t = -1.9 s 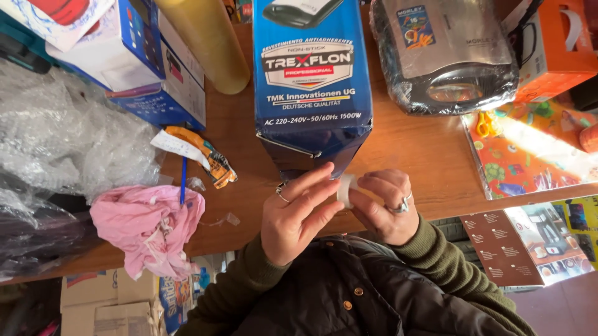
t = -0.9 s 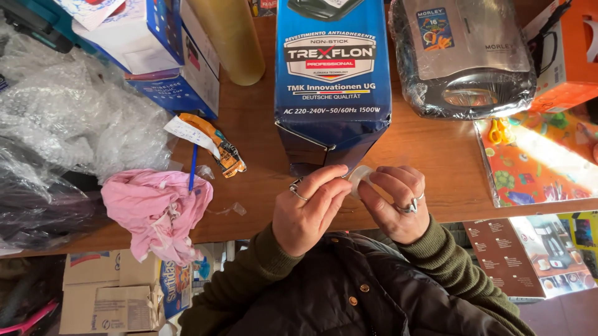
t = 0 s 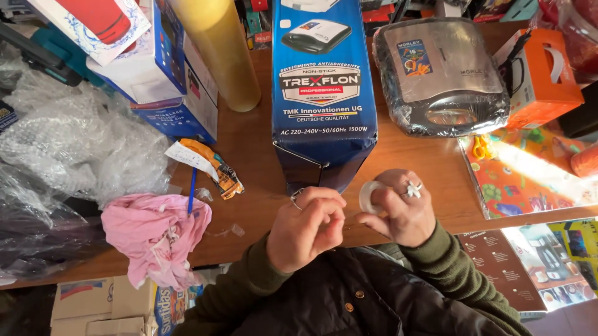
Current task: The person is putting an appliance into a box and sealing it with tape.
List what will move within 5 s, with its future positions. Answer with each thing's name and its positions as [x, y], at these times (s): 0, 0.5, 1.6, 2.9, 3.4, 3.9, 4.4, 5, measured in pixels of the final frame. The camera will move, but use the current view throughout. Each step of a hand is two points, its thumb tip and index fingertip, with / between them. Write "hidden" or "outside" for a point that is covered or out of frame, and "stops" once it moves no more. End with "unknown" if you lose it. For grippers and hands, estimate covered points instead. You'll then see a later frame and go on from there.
clear tape roll: [373, 198] [388, 186] [404, 172] [415, 136] [399, 126] [395, 128] [399, 128] [394, 131]
left hand: [340, 222]/[336, 212] [290, 196]/[293, 195] [237, 183]/[223, 183] [213, 113]/[205, 114] [259, 85]/[251, 85] [268, 80]/[254, 70] [253, 146]/[252, 126] [352, 157]/[340, 106]
right hand: [356, 216]/[375, 195] [379, 200]/[393, 185] [404, 181]/[411, 173] [395, 143]/[416, 139] [378, 134]/[398, 126] [375, 137]/[396, 131] [378, 137]/[398, 132] [374, 143]/[393, 135]

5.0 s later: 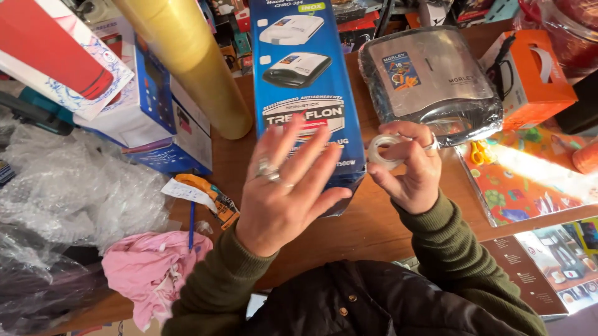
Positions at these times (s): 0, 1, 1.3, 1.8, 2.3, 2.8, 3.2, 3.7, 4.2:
clear tape roll: [386, 151] [387, 150] [382, 149] [391, 141] [382, 120] [378, 122] [376, 114] [375, 110] [375, 104]
blue Trexflon appliance box: [304, 118] [304, 118] [304, 118] [300, 121] [320, 114] [324, 109] [319, 105] [322, 106] [324, 108]
left hand: [343, 187]/[325, 139] [368, 183]/[370, 164] [370, 179]/[362, 166] [362, 178]/[358, 157] [373, 172]/[377, 146] [377, 175]/[376, 152] [387, 144]/[365, 131] [382, 122]/[373, 108] [373, 108]/[370, 99]
right hand: [367, 165]/[386, 156] [369, 171]/[389, 154] [369, 166]/[383, 150] [382, 162]/[394, 138] [369, 143]/[386, 124] [371, 147]/[382, 122] [380, 135]/[379, 110] [376, 128]/[386, 110] [408, 126]/[417, 111]

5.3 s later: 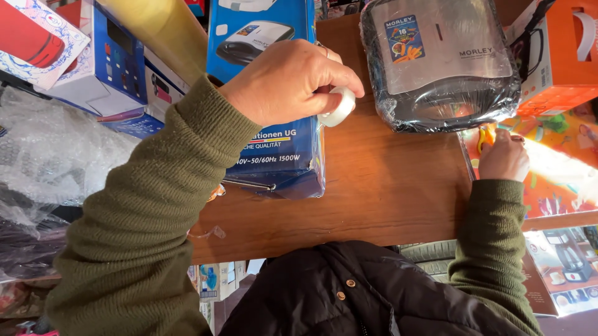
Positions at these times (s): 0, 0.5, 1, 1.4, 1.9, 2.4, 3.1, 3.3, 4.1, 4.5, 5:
clear tape roll: [337, 106] [337, 106] [339, 107] [335, 111] [336, 98] [330, 77] [339, 71] [319, 78] [350, 174] [340, 193] [341, 207]
yellow-handled scissors: [487, 137] [514, 154] [380, 179] [343, 162] [346, 150] [362, 174] [355, 192] stops
left hand: [336, 98]/[355, 93] [338, 97]/[353, 94] [341, 99]/[355, 93] [333, 102]/[349, 95] [339, 94]/[352, 84] [326, 71]/[343, 68] [341, 66]/[344, 64] [321, 71]/[333, 69] [297, 203]/[290, 172] [322, 234]/[314, 197] [318, 239]/[323, 219]
right hand: [489, 144]/[499, 139] [512, 165]/[530, 168] [384, 189]/[379, 165] [346, 186]/[337, 155] [349, 169]/[343, 142] [366, 188]/[366, 176] [312, 189]/[322, 103] [343, 164]/[359, 101] [368, 173]/[364, 154] [364, 174]/[354, 158] [357, 192]/[346, 180]

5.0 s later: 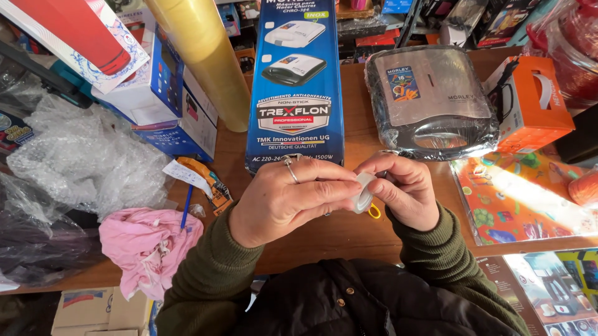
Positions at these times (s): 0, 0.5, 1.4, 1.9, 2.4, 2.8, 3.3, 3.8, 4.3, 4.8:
clear tape roll: [363, 191] [366, 202] [404, 188] [402, 183] [398, 179] [388, 177] [393, 176] [390, 184] stops
left hand: [348, 210]/[356, 189] [341, 212]/[348, 199] [249, 166]/[240, 167] [259, 166]/[250, 164] [253, 172]/[248, 166] [309, 203]/[295, 178] [361, 184]/[355, 169] [358, 176]/[358, 178] [358, 179]/[357, 181] [355, 183]/[364, 182]
right hand: [373, 185]/[363, 176] [381, 201]/[369, 181] [401, 186]/[395, 177] [396, 180]/[395, 171] [401, 175]/[393, 166] [384, 179]/[375, 166] [388, 179]/[378, 165] [385, 186]/[373, 170] [395, 181]/[371, 170] [395, 180]/[370, 172]

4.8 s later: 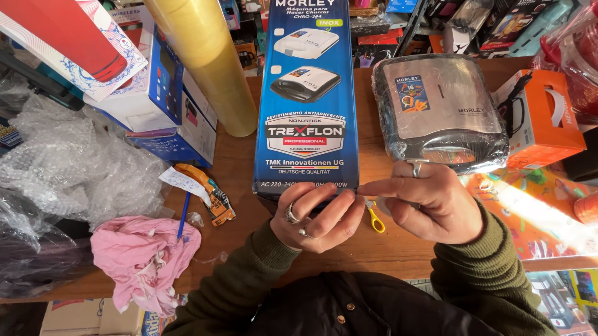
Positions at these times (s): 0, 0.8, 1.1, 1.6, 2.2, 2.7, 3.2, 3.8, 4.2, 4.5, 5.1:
clear tape roll: [391, 205] hidden hidden hidden [361, 207] [374, 204] [376, 211] [366, 210] hidden hidden hidden
blue Trexflon appliance box: [305, 134] [305, 134] [305, 134] [305, 134] [305, 134] [307, 137] [311, 138] [311, 135] [308, 136] [310, 135] [317, 136]
left hand: [351, 202]/[361, 203] [344, 210]/[341, 205] [344, 204]/[336, 194] [275, 202]/[264, 191] [309, 207]/[305, 188] [356, 204]/[357, 190] [357, 207]/[359, 196] [366, 204]/[362, 191] [374, 194]/[359, 191] [372, 198]/[362, 190] [383, 201]/[369, 189]
right hand: [393, 201]/[367, 192] [370, 208]/[353, 197] [370, 204]/[353, 195] [378, 202]/[360, 198] [370, 203]/[359, 186] [371, 208]/[388, 187] [368, 224]/[378, 215] [372, 211]/[374, 223] [366, 213]/[370, 220] [367, 217]/[367, 219] [376, 215]/[366, 211]

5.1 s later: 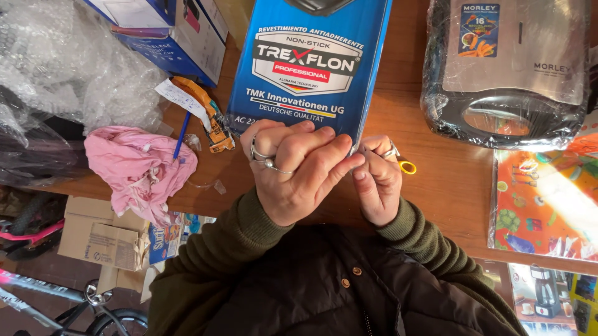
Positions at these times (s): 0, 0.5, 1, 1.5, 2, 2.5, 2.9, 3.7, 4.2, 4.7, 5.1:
clear tape roll: hidden [354, 164] [349, 158] [347, 156] [341, 164] [339, 174] [339, 178] [337, 186] [321, 199] [289, 198] [294, 201]
yellow-handled scissors: [405, 168] [405, 168] [405, 168] [380, 161] [400, 150] [385, 149] [378, 152] [381, 147] [385, 168] [362, 187] [362, 187]
left hand: [360, 157]/[344, 140] [352, 183]/[344, 168] [353, 192]/[325, 172] [351, 172]/[327, 172] [344, 180]/[327, 174] [348, 191]/[331, 182] [350, 195]/[335, 184] [337, 194]/[339, 160] [320, 206]/[319, 178] [289, 207]/[267, 198] [290, 212]/[280, 211]
right hand: [355, 171]/[347, 164] [395, 186]/[369, 165] [387, 181]/[387, 166] [386, 180]/[394, 159] [403, 162]/[414, 150] [405, 148]/[408, 138] [404, 143]/[397, 142] [400, 160]/[400, 138] [384, 166]/[386, 152] [341, 180]/[350, 177] [314, 228]/[326, 184]

